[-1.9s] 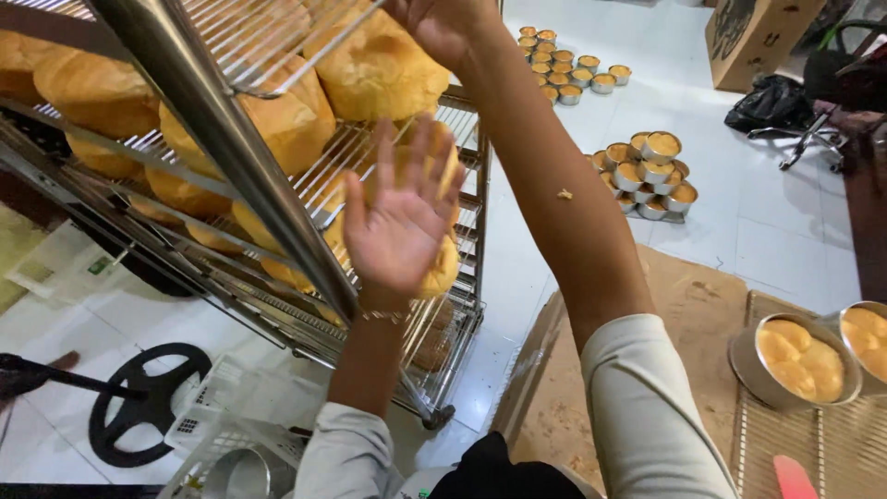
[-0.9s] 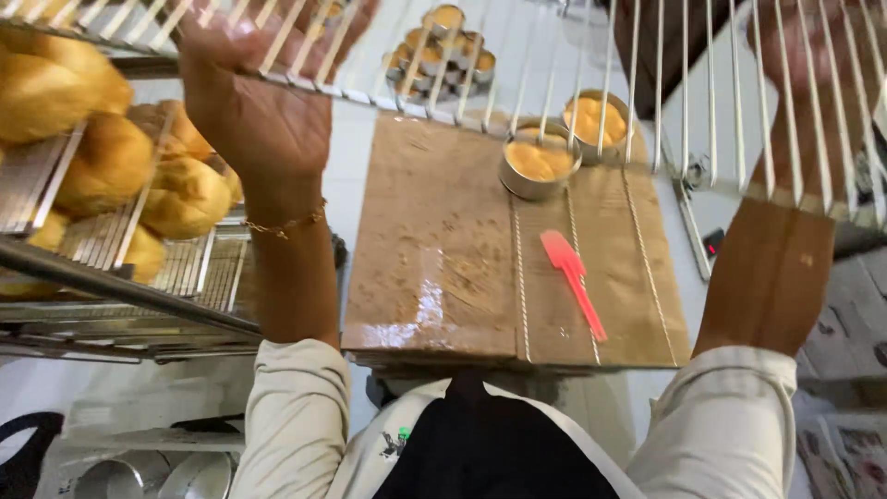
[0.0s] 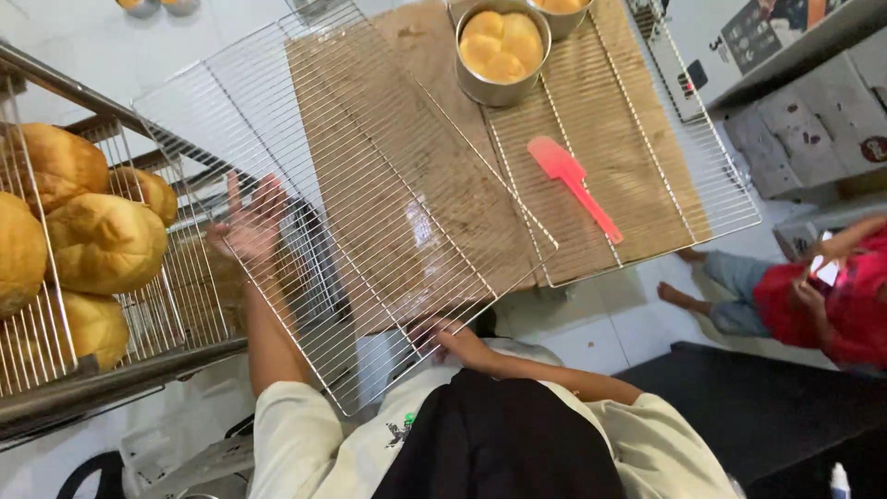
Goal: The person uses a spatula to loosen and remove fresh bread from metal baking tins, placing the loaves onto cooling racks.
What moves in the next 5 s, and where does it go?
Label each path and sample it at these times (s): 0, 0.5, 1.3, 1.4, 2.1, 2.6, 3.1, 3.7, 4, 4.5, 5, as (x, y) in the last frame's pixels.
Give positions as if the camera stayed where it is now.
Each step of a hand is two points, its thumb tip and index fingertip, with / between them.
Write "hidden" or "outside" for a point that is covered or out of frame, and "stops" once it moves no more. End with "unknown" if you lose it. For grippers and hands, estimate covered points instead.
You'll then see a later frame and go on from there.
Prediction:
wire cooling rack: (346, 201) (383, 198) (408, 180) stops
pink spatula: (574, 186) (574, 186) (574, 186) (574, 186) (574, 186) (609, 176) (614, 172) (545, 133) (520, 157) (463, 156) (421, 209)
round metal baking tin: (500, 55) (500, 55) (500, 55) (500, 55) (500, 55) (554, 49) (528, 50) (485, 190) (441, 250) (369, 255) (344, 216)
round golden bread loaf: (500, 47) (500, 47) (500, 47) (500, 47) (500, 47) (557, 43) (531, 47) (490, 190) (442, 256) (366, 257) (343, 221)
left hand: (213, 216)/(240, 168) (265, 165)/(293, 153) (302, 166)/(309, 163) (322, 178)/(302, 165) (433, 243)/(419, 212) (506, 80)/(494, 70) (475, 106)/(461, 77) (434, 240)/(389, 202) (391, 255)/(372, 239) (332, 229)/(337, 214) (322, 194)/(315, 178)
right hand: (436, 337)/(418, 333) (417, 340)/(407, 354) (478, 275)/(490, 238) (485, 271)/(497, 236) (537, 233)/(536, 227) (602, 223)/(605, 205) (611, 218)/(611, 200) (526, 170)/(516, 174) (512, 190)/(490, 170) (502, 173)/(493, 137) (506, 222)/(475, 188)

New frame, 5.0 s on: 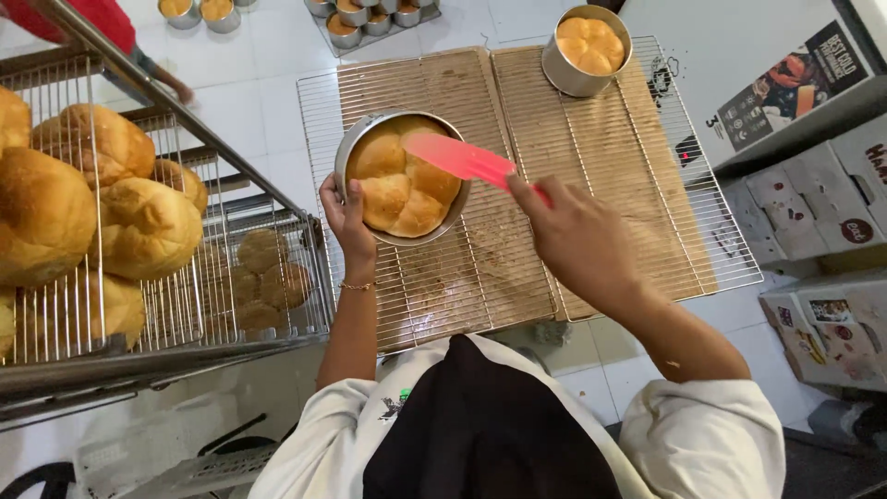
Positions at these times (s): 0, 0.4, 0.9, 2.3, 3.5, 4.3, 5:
pink spatula: (485, 168) (472, 156) (455, 157) (461, 142) (571, 225) (494, 188) (476, 193)
round metal baking tin: (402, 177) (407, 170) (380, 172) (378, 151) (360, 149) (425, 202) (436, 203)
round golden bread loaf: (403, 179) (413, 177) (390, 181) (388, 159) (361, 149) (425, 202) (437, 218)
left hand: (352, 184)/(344, 171) (370, 179)/(337, 148) (356, 186)/(312, 153) (344, 200)/(299, 158) (314, 198)/(313, 177) (379, 201)/(364, 179) (420, 202)/(396, 169)
right hand: (539, 214)/(513, 178) (490, 192)/(477, 143) (473, 185)/(449, 134) (479, 176)/(461, 113) (585, 257)/(579, 238) (524, 216)/(514, 195) (487, 220)/(475, 186)

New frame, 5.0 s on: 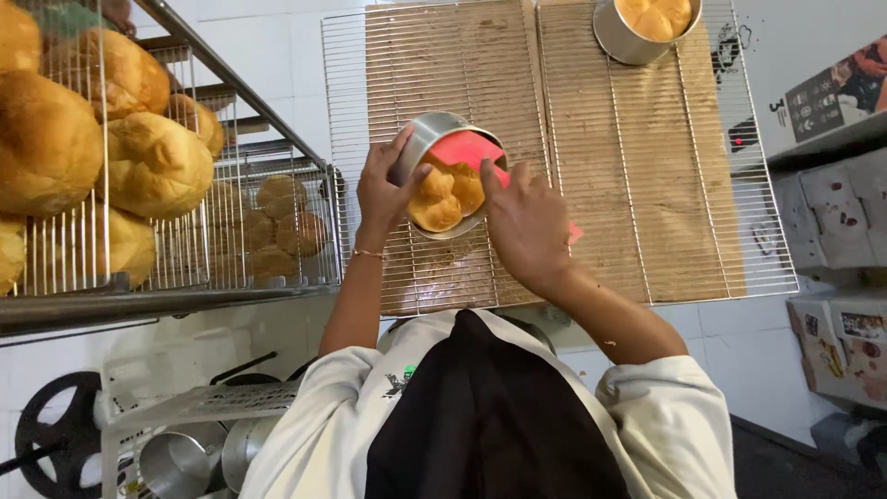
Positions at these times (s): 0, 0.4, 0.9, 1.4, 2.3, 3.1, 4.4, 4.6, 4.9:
pink spatula: (492, 169) (466, 202) (439, 218) (578, 215) (573, 222) stops
round metal baking tin: (448, 175) (444, 180) (441, 167) (419, 160) (485, 125) (489, 115) (532, 152) (476, 132) (433, 97)
round golden bread loaf: (446, 191) (443, 190) (445, 169) (419, 159) (471, 150) (489, 151) (513, 165) (466, 143) (424, 114)
left hand: (433, 170)/(411, 130) (421, 166)/(406, 133) (419, 143)/(407, 115) (375, 148)/(370, 127) (425, 159)/(411, 109) (454, 181)/(399, 117) (453, 161)/(433, 111) (400, 151)/(390, 111) (349, 145)/(339, 95)
right hand: (500, 200)/(492, 160) (471, 223)/(456, 187) (444, 238)/(432, 208) (580, 244)/(584, 223) (445, 166)/(468, 119) (469, 177)/(484, 126) (527, 119)/(517, 68) (491, 120)/(510, 65) (412, 137)/(432, 76)

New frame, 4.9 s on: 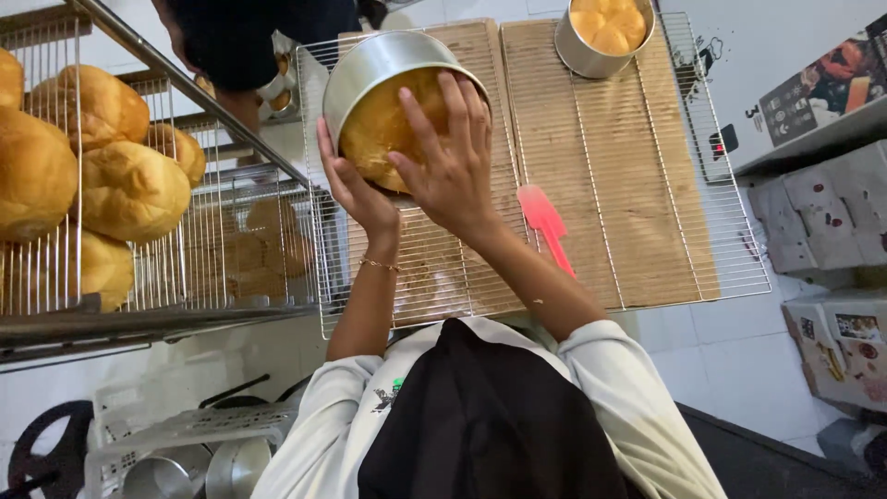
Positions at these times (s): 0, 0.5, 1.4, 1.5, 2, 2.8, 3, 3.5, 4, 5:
round metal baking tin: (405, 114) (368, 76) (345, 76) (352, 77) (444, 144) (369, 234) (396, 296) (410, 296) stops
round golden bread loaf: (402, 132) (397, 127) (416, 121) (416, 123) (462, 186) (508, 246) (499, 241) (495, 238) (498, 231) (462, 78)
left hand: (331, 162)/(324, 117) (299, 180)/(266, 97) (319, 193)/(230, 112) (341, 182)/(255, 119) (466, 221)/(439, 192) (311, 220)/(318, 222) (359, 250)/(368, 256) (408, 187)/(406, 172) (473, 192)/(472, 180) (426, 23)/(441, 33)
right hand: (390, 153)/(406, 96) (333, 169)/(360, 99) (354, 199)/(351, 157) (387, 195)/(390, 157) (466, 157)/(426, 142) (547, 207)/(514, 200) (516, 206)/(519, 186) (525, 219)/(537, 201) (539, 199)/(531, 187) (510, 33)/(492, 33)

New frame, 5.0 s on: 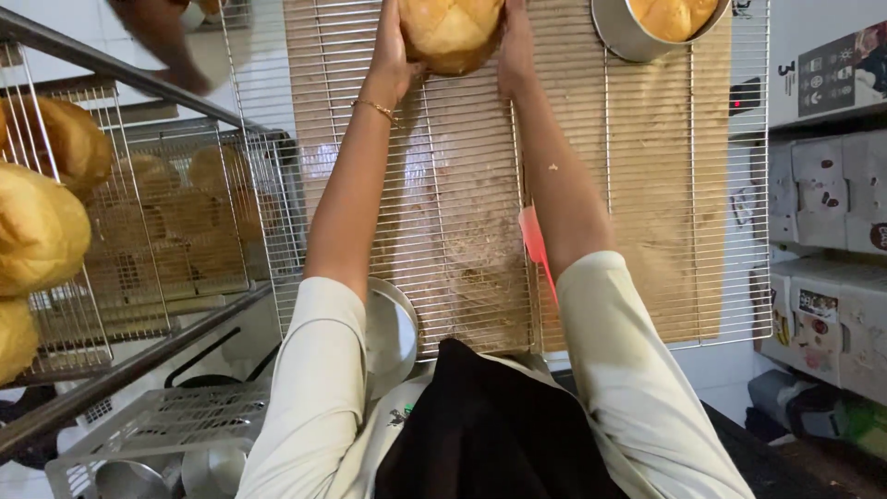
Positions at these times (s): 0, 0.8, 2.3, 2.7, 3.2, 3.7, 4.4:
pink spatula: (538, 254) (538, 254) (538, 254) (538, 254) (538, 254) (538, 254) (555, 274)
round metal baking tin: (381, 337) (365, 305) outside outside outside outside hidden
round golden bread loaf: (450, 28) (464, 49) stops
left hand: outside (264, 316)/(260, 284) outside outside outside (382, 407)/(382, 387) (437, 385)/(440, 346)
right hand: outside (397, 322)/(396, 271) outside outside (256, 454)/(256, 449) (519, 352)/(544, 334) (563, 320)/(569, 301)

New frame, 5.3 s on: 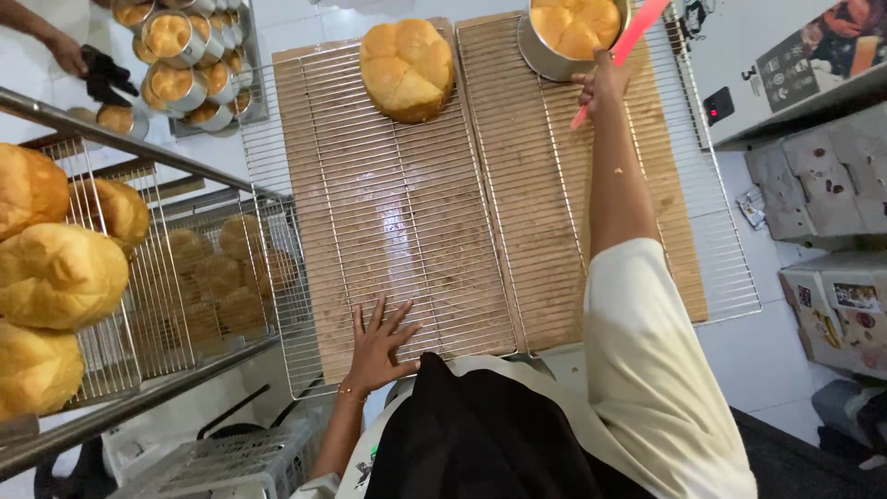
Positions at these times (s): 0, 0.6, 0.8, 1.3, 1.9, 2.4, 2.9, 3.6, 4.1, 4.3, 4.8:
pink spatula: (621, 53) (627, 53) (639, 74) (513, 300) (401, 391) (383, 331) (414, 319) (382, 369) (323, 427) (466, 355) (434, 444)
round metal baking tin with bread: (572, 32) (576, 39) (582, 58) (435, 302) (351, 319) (325, 323) (327, 323) (319, 320) (303, 306) (299, 282) (231, 332)
left hand: (425, 365)/(424, 324) (429, 362)/(427, 332) (421, 348)/(422, 317) (383, 314)/(383, 270) (303, 317)/(290, 280) (314, 316)/(277, 284) (342, 333)/(304, 313) (311, 345)/(283, 303) (242, 353)/(241, 300) (228, 325)/(247, 293) (185, 417)/(154, 333)
right hand: (599, 46)/(602, 56) (609, 60)/(607, 59) (611, 86)/(601, 93) (489, 329)/(489, 328) (445, 432)/(432, 391) (394, 335)/(358, 297) (421, 320)/(421, 296) (393, 368)/(371, 352) (351, 416)/(318, 410) (481, 373)/(468, 360) (286, 398)/(272, 376)

